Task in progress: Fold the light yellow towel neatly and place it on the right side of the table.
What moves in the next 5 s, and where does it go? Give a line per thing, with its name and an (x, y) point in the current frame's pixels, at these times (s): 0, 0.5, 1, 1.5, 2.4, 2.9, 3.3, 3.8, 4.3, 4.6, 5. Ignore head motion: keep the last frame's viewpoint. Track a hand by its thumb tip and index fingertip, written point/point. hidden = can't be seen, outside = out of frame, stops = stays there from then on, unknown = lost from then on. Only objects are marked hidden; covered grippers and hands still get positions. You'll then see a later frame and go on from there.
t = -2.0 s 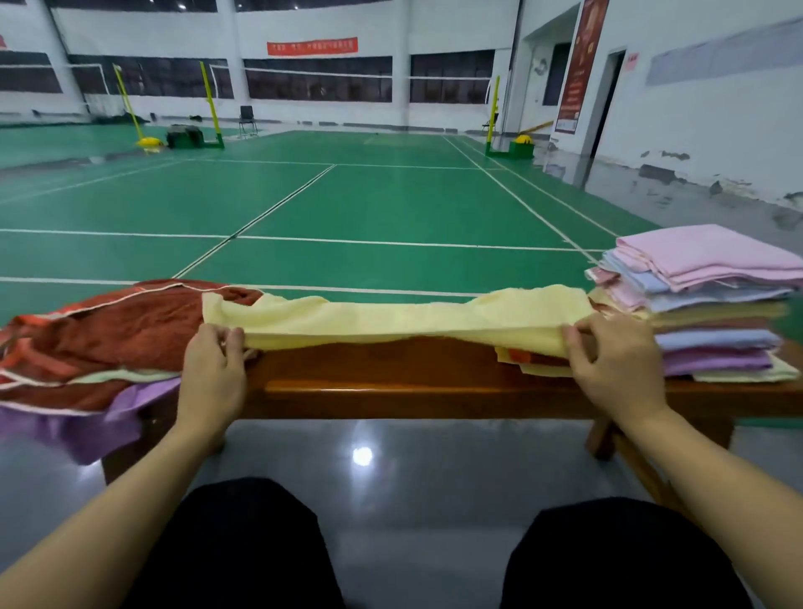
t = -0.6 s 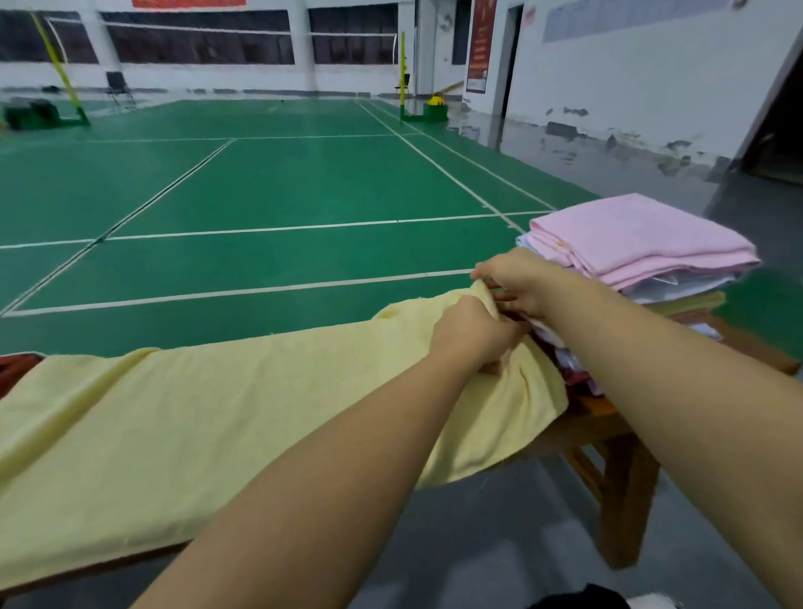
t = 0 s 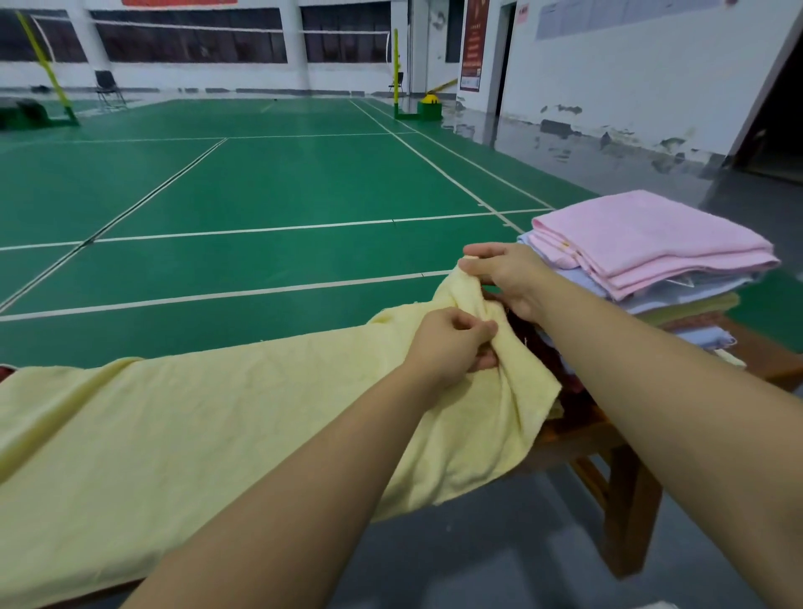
light yellow towel: (251, 427) (218, 432) (201, 427) (162, 395) (120, 489) (88, 500) (146, 470) (147, 472) (147, 474) (167, 462) (183, 428)
left hand: (493, 326)/(486, 333) (440, 313)/(461, 323) (405, 296)/(426, 318) (259, 314)/(293, 324) outside outside outside outside outside outside outside
right hand: (460, 267)/(462, 254) (449, 256)/(453, 243) (457, 250)/(459, 236) (312, 218)/(323, 224) (32, 302)/(44, 303) outside (184, 371)/(211, 345) (252, 397)/(315, 404) (283, 342)/(296, 369) (297, 344)/(312, 360) (317, 328)/(306, 316)

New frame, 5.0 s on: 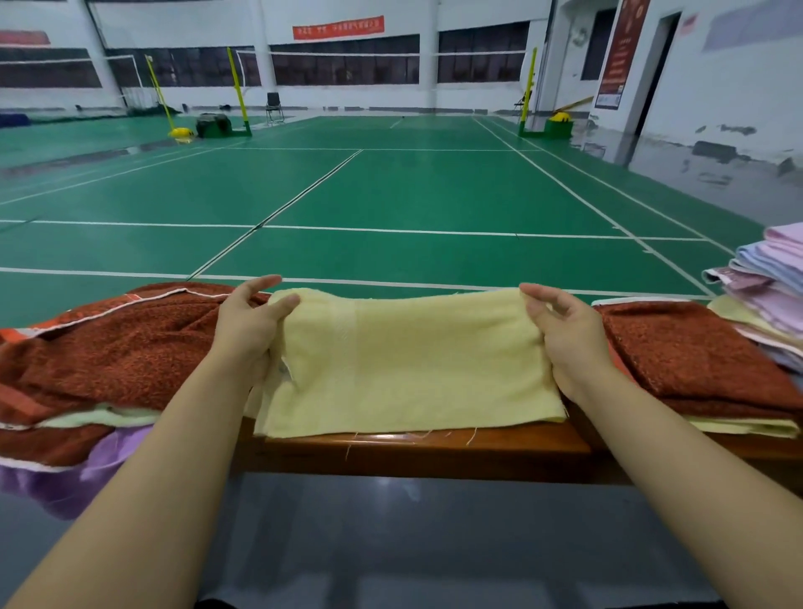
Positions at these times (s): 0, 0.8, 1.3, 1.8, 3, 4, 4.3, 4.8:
light yellow towel: (412, 362) (462, 262) (469, 268) (438, 373) (469, 394) (458, 352) (464, 302) (463, 354)
left hand: (295, 296)/(282, 276) (342, 221)/(334, 182) (319, 172)/(314, 145) (329, 308)/(303, 292) (432, 337)/(424, 323) (407, 281)/(371, 259) (417, 246)/(400, 210) (421, 298)/(384, 239)
right hand: (528, 301)/(520, 288) (585, 213)/(600, 189) (617, 173)/(626, 168) (515, 320)/(533, 296) (479, 335)/(522, 347) (482, 293)/(485, 273) (495, 264)/(510, 228) (475, 315)/(489, 282)

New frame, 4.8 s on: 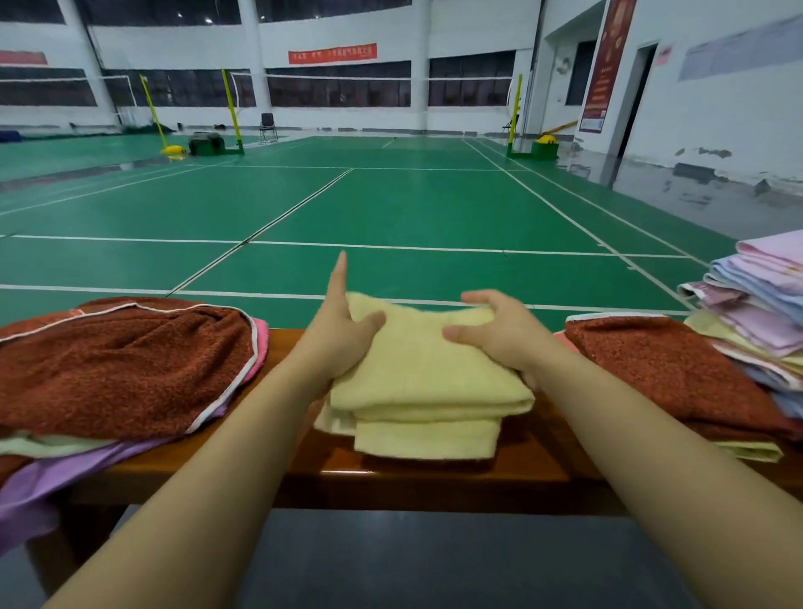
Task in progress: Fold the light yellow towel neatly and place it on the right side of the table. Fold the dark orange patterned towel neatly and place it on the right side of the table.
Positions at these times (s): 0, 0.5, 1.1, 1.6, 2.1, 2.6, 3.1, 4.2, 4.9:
light yellow towel: (424, 374) (454, 415) (427, 388) (454, 378) (676, 332) (672, 366) (667, 370) stops
dark orange patterned towel: (125, 368) (125, 368) (125, 368) (125, 368) (125, 368) (125, 368) (125, 368) (39, 376) (158, 392)
left hand: (384, 314)/(347, 251) (464, 389)/(456, 389) (381, 333)/(352, 325) (403, 337)/(380, 344) (605, 282)/(601, 280) (620, 334)/(602, 320) (511, 310)/(488, 286) (201, 344)/(206, 346) (355, 333)/(361, 334)
right hand: (441, 331)/(459, 297) (444, 337)/(447, 339) (467, 332)/(481, 352) (471, 338)/(476, 321) (676, 299)/(684, 308) (624, 330)/(614, 316) (559, 297)/(561, 279) (237, 332)/(251, 357) (333, 319)/(335, 318)

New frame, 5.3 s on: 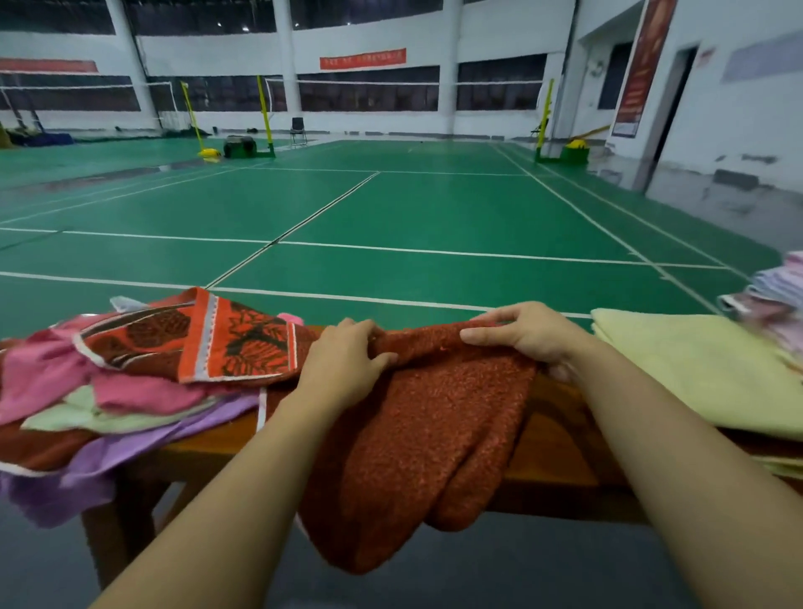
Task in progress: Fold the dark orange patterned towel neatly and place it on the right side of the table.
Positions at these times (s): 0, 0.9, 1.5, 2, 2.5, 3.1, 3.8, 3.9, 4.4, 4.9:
dark orange patterned towel: (389, 421) (397, 426) (425, 380) (434, 290) (472, 162) (467, 297) (481, 238) (481, 207) (493, 234) (476, 416)
left hand: (395, 356)/(381, 342) (371, 326)/(363, 331) (329, 227)/(326, 235) (283, 181)/(278, 190) (275, 84)/(271, 104) (329, 152)/(312, 160) (355, 134)/(344, 150) (351, 106)/(339, 123) (304, 212)/(296, 221) (331, 392)/(317, 424)
right hand: (460, 343)/(464, 337) (490, 346)/(509, 359) (548, 297)/(549, 334) (585, 161)/(629, 216) (741, 32)/(788, 105) (702, 155)/(767, 183) (619, 137)/(654, 171) (631, 104)/(664, 142) (683, 237)/(730, 276) (646, 433)/(710, 474)

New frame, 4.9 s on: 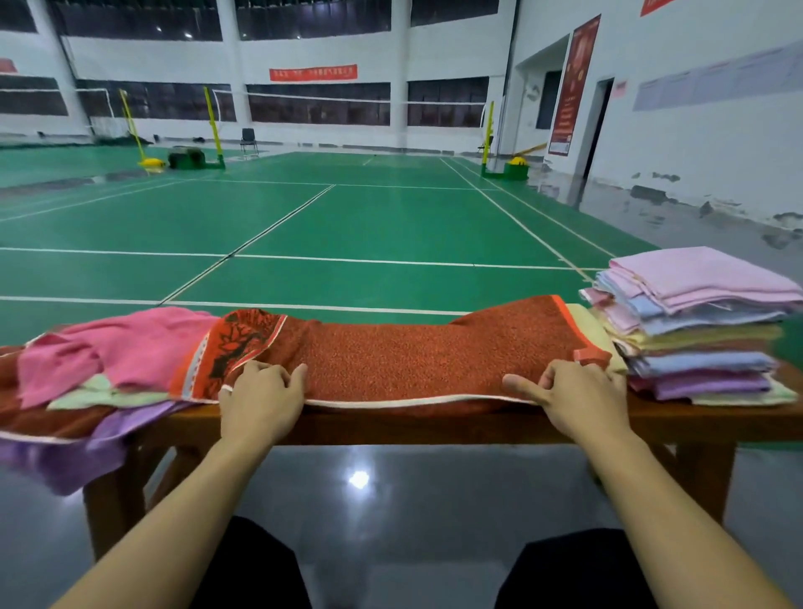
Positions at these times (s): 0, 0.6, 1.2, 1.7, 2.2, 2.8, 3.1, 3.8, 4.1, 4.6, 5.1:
dark orange patterned towel: (395, 360) (365, 369) (396, 375) (402, 373) (396, 368) (350, 369) (351, 370) (369, 356) (394, 378) (316, 379) (345, 389)
left hand: (302, 366)/(292, 393) (537, 349)/(527, 352) (604, 338)/(579, 345) (597, 326)/(565, 350) (565, 322)/(552, 342) (501, 295)/(500, 331) (516, 292)/(525, 324) (491, 277)/(505, 304) (384, 281)/(399, 305) (246, 321)/(224, 355) (275, 317)/(257, 329)
right hand: (505, 373)/(546, 397) (588, 304)/(590, 331) (549, 303)/(548, 304) (552, 308)/(550, 300) (555, 297)/(550, 288) (511, 259)/(519, 256) (518, 262)/(541, 252) (499, 242)/(516, 232) (386, 251)/(400, 252) (268, 292)/(290, 282) (349, 308)/(356, 309)

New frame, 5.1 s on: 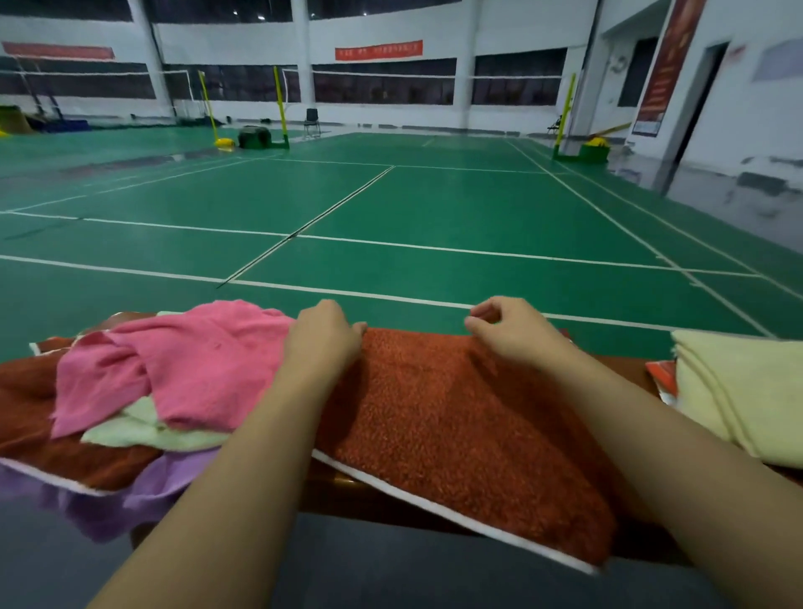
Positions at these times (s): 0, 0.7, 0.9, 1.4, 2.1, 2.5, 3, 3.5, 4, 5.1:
dark orange patterned towel: (452, 433) (464, 418) (486, 331) (495, 342) (516, 299) (505, 339) (490, 391) (493, 395) (506, 411) (522, 394)
left hand: (362, 326)/(338, 340) (360, 306)/(346, 343) (366, 274)/(364, 304) (372, 239)/(383, 267) (370, 211)/(386, 229) (384, 264)/(387, 257) (388, 337)/(375, 326) (389, 331)/(359, 319) (491, 389)/(469, 367) (486, 299)/(449, 280)
right hand: (464, 322)/(469, 322) (579, 349)/(577, 394) (631, 299)/(602, 316) (657, 285)/(633, 300) (675, 251)/(684, 228) (602, 328)/(653, 252) (589, 379)/(593, 352) (598, 375)/(609, 353) (540, 421)/(536, 410) (571, 320)/(576, 336)

